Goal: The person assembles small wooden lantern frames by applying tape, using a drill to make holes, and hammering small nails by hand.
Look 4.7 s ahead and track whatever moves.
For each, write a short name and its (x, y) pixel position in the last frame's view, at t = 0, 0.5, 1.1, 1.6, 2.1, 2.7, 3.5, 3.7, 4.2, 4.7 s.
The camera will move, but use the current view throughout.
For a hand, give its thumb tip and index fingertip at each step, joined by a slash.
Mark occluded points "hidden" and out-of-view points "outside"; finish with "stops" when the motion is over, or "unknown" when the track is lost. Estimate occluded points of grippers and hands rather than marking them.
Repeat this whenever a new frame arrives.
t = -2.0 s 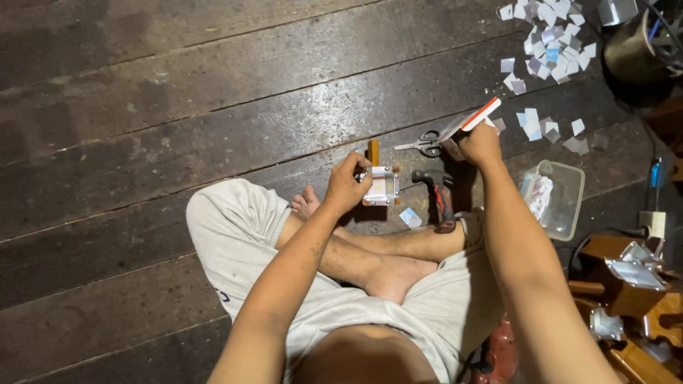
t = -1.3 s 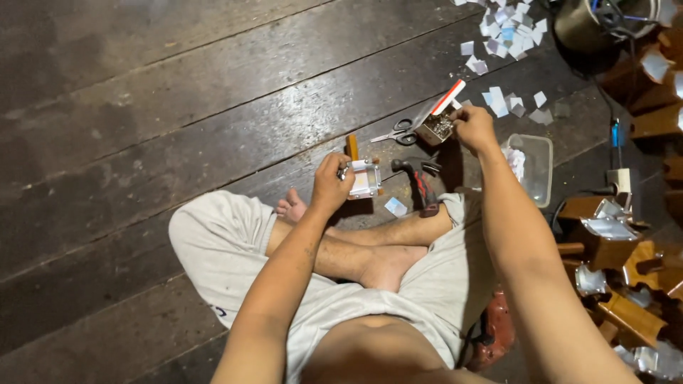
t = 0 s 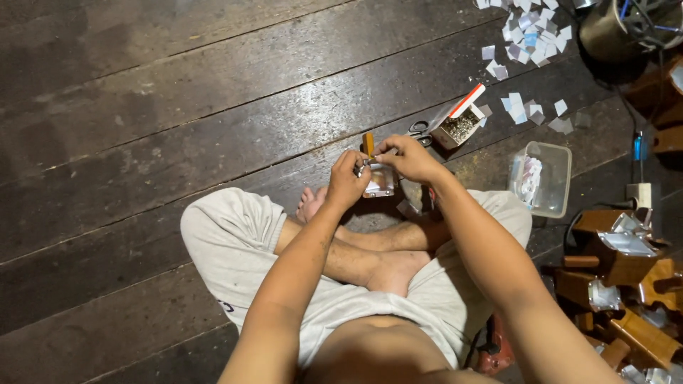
wooden lantern frame with metal lining: (378, 181) (378, 183) (376, 180) (377, 181) (375, 181) (374, 178) (372, 182) (357, 164) (601, 247) outside
claw hammer with red and black handle: (431, 196) (431, 196) (431, 192) (452, 173) (390, 182) (392, 168) (419, 172) (393, 183) (385, 180) (385, 180)
left hand: (367, 167)/(358, 168) (366, 167)/(356, 168) (367, 169)/(357, 168) (367, 168)/(357, 166) (367, 168)/(357, 165) (366, 169)/(355, 166) (358, 168)/(356, 160) (341, 159)/(332, 154) (544, 235)/(532, 214) (508, 226)/(504, 208)
right hand: (378, 160)/(377, 156) (368, 169)/(369, 160) (425, 188)/(445, 189) (436, 186)/(451, 163) (391, 203)/(396, 185) (394, 198)/(399, 175) (409, 179)/(422, 157) (395, 184)/(408, 165) (634, 264)/(625, 237) outside

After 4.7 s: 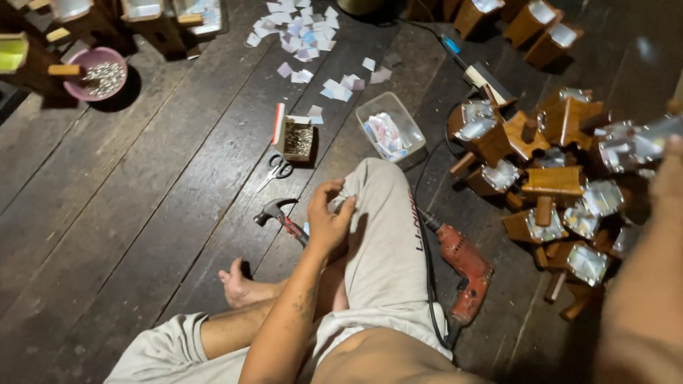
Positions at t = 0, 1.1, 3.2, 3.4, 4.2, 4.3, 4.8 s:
wooden lantern frame with metal lining: (646, 144) (596, 160) hidden hidden (567, 166) stops
wooden lantern frame with metal lining: hidden hidden (527, 30) (523, 43) (356, 36) (268, 128) (214, 237)
wooden lantern frame with metal lining: hidden hidden hidden hidden (399, 9) (306, 90) (217, 188)
left hand: (352, 197)/(340, 187) (334, 209)/(322, 199) unknown
right hand: (671, 136)/(666, 155) (558, 170)/(608, 156) (541, 35)/(558, 29) (535, 50)/(547, 50) (396, 43)/(389, 29) (302, 122)/(294, 112) (189, 204)/(210, 194)

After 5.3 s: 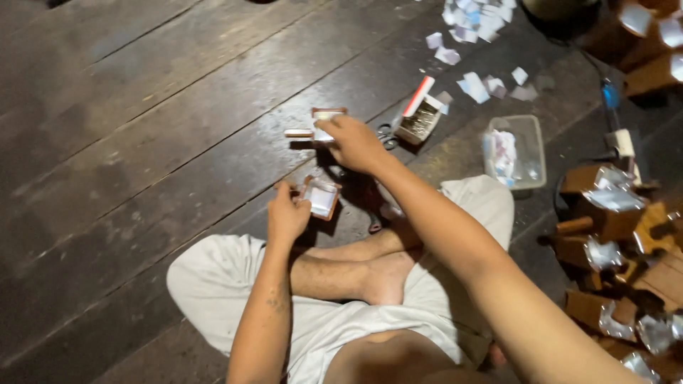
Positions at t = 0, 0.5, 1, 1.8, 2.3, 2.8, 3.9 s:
small thin metal strip: hidden hidden (515, 132) (366, 191) (324, 192) (322, 191) (322, 186)
left hand: (303, 202)/(297, 188) (317, 204)/(311, 179) (316, 203)/(306, 178) (315, 205)/(309, 183) (308, 201)/(302, 185) (312, 200)/(309, 184) (322, 194)/(320, 194)
right hand: (331, 146)/(318, 125) (498, 147)/(505, 143) (515, 145)/(518, 144) (372, 191)/(378, 186) (341, 200)/(326, 188) (334, 195)/(333, 191) (386, 180)/(384, 163)

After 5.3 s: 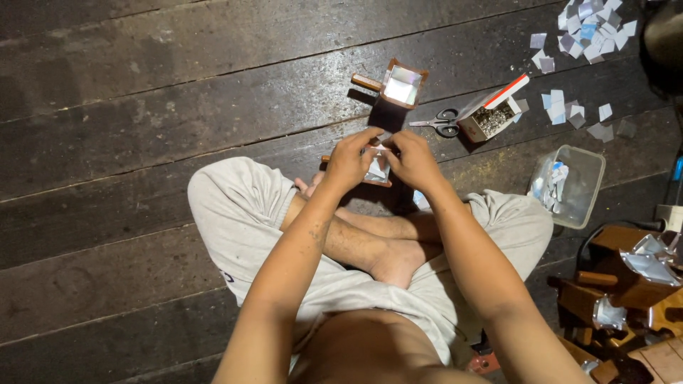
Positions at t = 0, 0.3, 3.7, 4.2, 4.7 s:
red electric drill: (483, 364) (483, 364) (483, 364) (520, 341) (494, 306)
right hand: (385, 152)/(385, 146) (384, 152)/(384, 145) (517, 327)/(540, 341) (509, 344)/(497, 333) unknown

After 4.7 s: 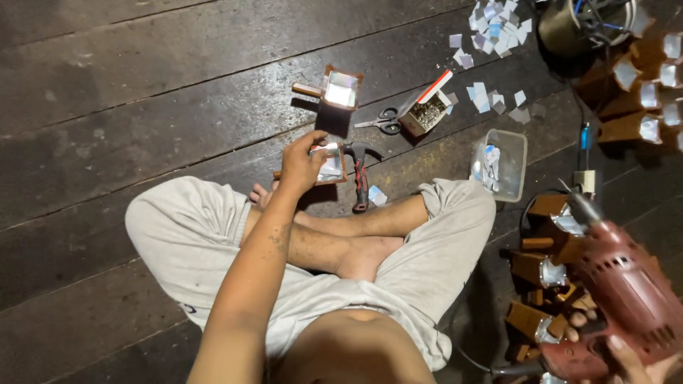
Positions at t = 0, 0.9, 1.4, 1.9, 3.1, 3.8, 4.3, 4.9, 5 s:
red electric drill: (452, 275) (376, 134) (358, 129) (330, 126) (311, 139) (288, 139) (277, 141) (254, 132) (253, 132)

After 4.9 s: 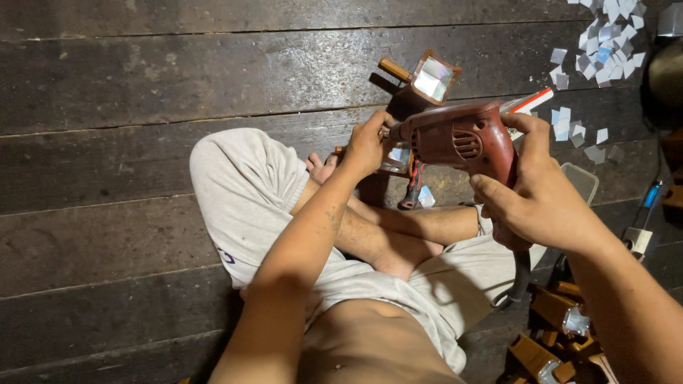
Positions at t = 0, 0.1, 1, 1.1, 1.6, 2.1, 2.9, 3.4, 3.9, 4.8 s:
red electric drill: (461, 139) (462, 139) (515, 353) (488, 350) stops
right hand: (480, 181)/(507, 125) (478, 182)/(503, 125) (518, 354)/(501, 343) (492, 322)/(484, 323) (544, 234)/(557, 228) (500, 134)/(503, 125) (512, 125)/(514, 127) (436, 148)/(438, 141) (409, 135)/(408, 134) (412, 133)/(411, 135)

